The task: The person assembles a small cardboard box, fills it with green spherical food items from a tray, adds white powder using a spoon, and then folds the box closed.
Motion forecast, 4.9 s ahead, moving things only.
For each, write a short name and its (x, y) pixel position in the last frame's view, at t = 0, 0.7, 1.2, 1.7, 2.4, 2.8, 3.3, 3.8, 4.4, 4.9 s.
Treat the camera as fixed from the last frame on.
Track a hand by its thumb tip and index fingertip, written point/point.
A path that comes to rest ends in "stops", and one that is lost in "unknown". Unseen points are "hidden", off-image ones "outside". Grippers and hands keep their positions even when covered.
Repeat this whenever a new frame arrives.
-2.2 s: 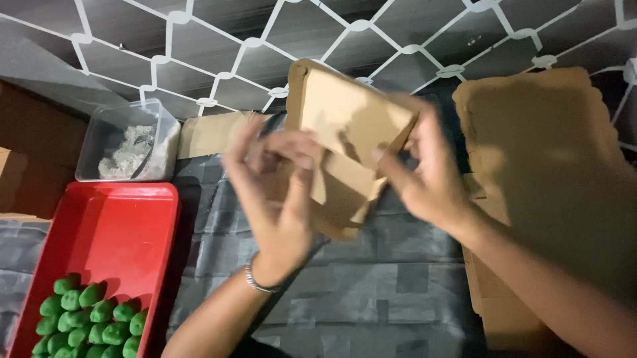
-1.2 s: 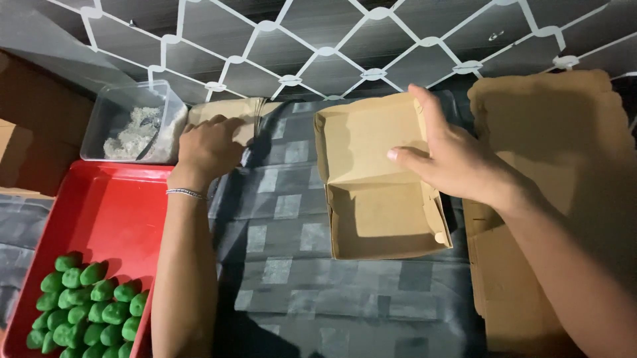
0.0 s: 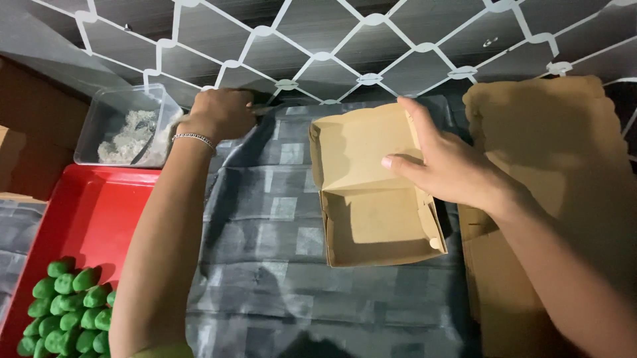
small cardboard clamshell box: (376, 186) (377, 189) (376, 192) (372, 193) stops
stack of brown paper sheets: (227, 111) (237, 104) (227, 147) (214, 144) (225, 147) (228, 148) (225, 157) stops
single paper liner sheet: hidden hidden hidden hidden hidden (212, 155) (232, 150) (373, 217) (376, 249) (372, 239)
left hand: (245, 111)/(248, 114) (221, 108)/(217, 102) (245, 153)/(242, 135) (231, 177)/(246, 149) (238, 172)/(244, 156) (232, 170)/(226, 156) (187, 136)/(195, 136) (308, 214)/(321, 204) (356, 306)/(345, 253) (345, 290)/(331, 236)
right hand: (388, 160)/(404, 103) (394, 163)/(404, 104) (394, 168)/(403, 107) (390, 169)/(397, 109) (397, 166)/(401, 105) (396, 174)/(395, 118) (395, 170)/(395, 115) (413, 195)/(393, 174) (406, 228)/(396, 216) (396, 299)/(412, 265)

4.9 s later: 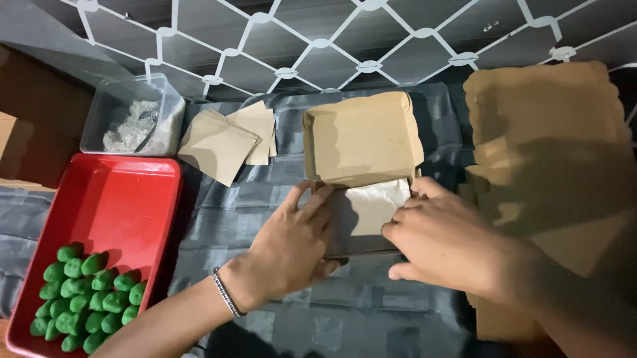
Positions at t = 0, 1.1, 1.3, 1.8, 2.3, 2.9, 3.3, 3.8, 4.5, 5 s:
small cardboard clamshell box: (363, 177) (363, 178) (362, 177) (365, 179) (358, 193) (349, 193) (349, 193) (349, 193) (356, 193) (357, 193)
single paper liner sheet: (366, 217) (366, 216) (364, 216) (345, 237) stops
green dough ball: (94, 264) (94, 264) (94, 264) (94, 264) (94, 264) (88, 264) (103, 221) hidden hidden hidden
left hand: (342, 270)/(329, 218) (327, 256)/(321, 231) (327, 255)/(318, 234) (172, 249)/(127, 235) (166, 241)/(155, 269) (103, 256)/(90, 245) (119, 221)/(96, 209) (324, 221)/(327, 206) (325, 215)/(326, 218) (315, 209)/(318, 217)
right hand: (391, 279)/(408, 246) (382, 275)/(371, 247) (394, 247)/(386, 250) (386, 261)/(373, 265) (389, 275)/(369, 275) (397, 261)/(378, 217) (389, 243)/(374, 216) (366, 224)/(359, 213) (371, 306)/(374, 275) (370, 301)/(372, 275)

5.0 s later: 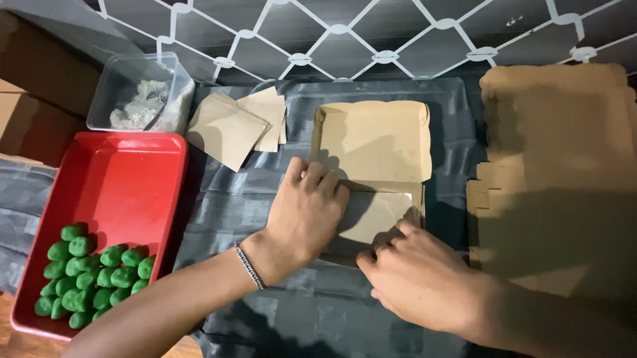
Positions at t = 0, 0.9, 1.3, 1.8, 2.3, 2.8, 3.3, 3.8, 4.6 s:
left hand: (326, 197)/(328, 205) (113, 234)/(107, 220) (96, 230)/(96, 236) (92, 234)/(84, 232) (328, 237)/(343, 200) (367, 208)/(373, 203) (351, 198)/(348, 209) (124, 170)/(104, 187) (85, 194)/(85, 198)
right hand: (376, 291)/(379, 266) (373, 287)/(378, 267) (374, 286)/(385, 270) (376, 278)/(380, 264) (381, 266)/(367, 247) (373, 270)/(362, 252) (378, 271)/(366, 258) (383, 269)/(362, 247) (373, 291)/(353, 249)

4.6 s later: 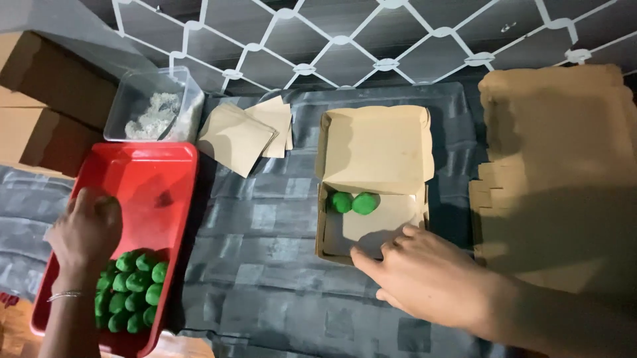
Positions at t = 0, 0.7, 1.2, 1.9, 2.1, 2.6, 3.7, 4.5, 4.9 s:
green dough ball: hidden hidden hidden (397, 202) (393, 198) hidden (391, 219) (347, 223) (339, 225)
left hand: (101, 203)/(101, 206) (399, 214)/(396, 207) (408, 212)/(406, 205) (392, 180)/(392, 180) (378, 214)/(411, 201) (390, 216)/(404, 218) (381, 233)/(395, 206) (335, 216)/(334, 222) (228, 167)/(210, 201)
right hand: (381, 292)/(359, 251) (379, 284)/(341, 260) (381, 281)/(354, 267) (384, 280)/(339, 255) (387, 283)/(345, 261) (386, 284)/(345, 262) (383, 283)/(344, 261) (383, 285)/(350, 258) (377, 287)/(344, 258)

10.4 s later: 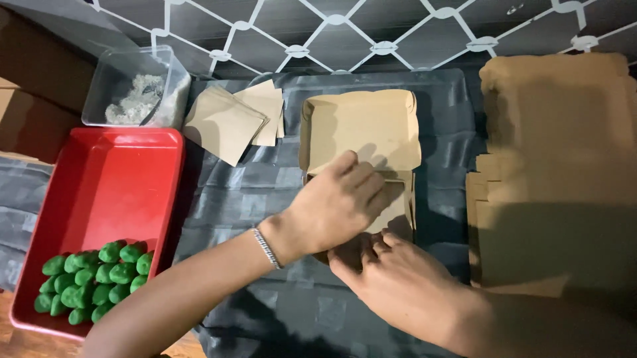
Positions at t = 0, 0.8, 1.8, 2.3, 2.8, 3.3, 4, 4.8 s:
green dough ball: (110, 252) (110, 252) (113, 257) (313, 199) hidden hidden hidden hidden
left hand: (382, 192)/(396, 185) (302, 170)/(297, 182) (118, 259)/(113, 254) (314, 200)/(309, 189) (398, 206)/(402, 202) (397, 185)/(394, 193) (397, 191)/(394, 195) (393, 196)/(392, 198)
right hand: (370, 272)/(327, 246) (369, 277)/(341, 241) (373, 286)/(339, 247) (373, 270)/(338, 247) (369, 274)/(340, 243) (366, 270)/(336, 247) (364, 272)/(334, 251) (364, 273)/(344, 256)

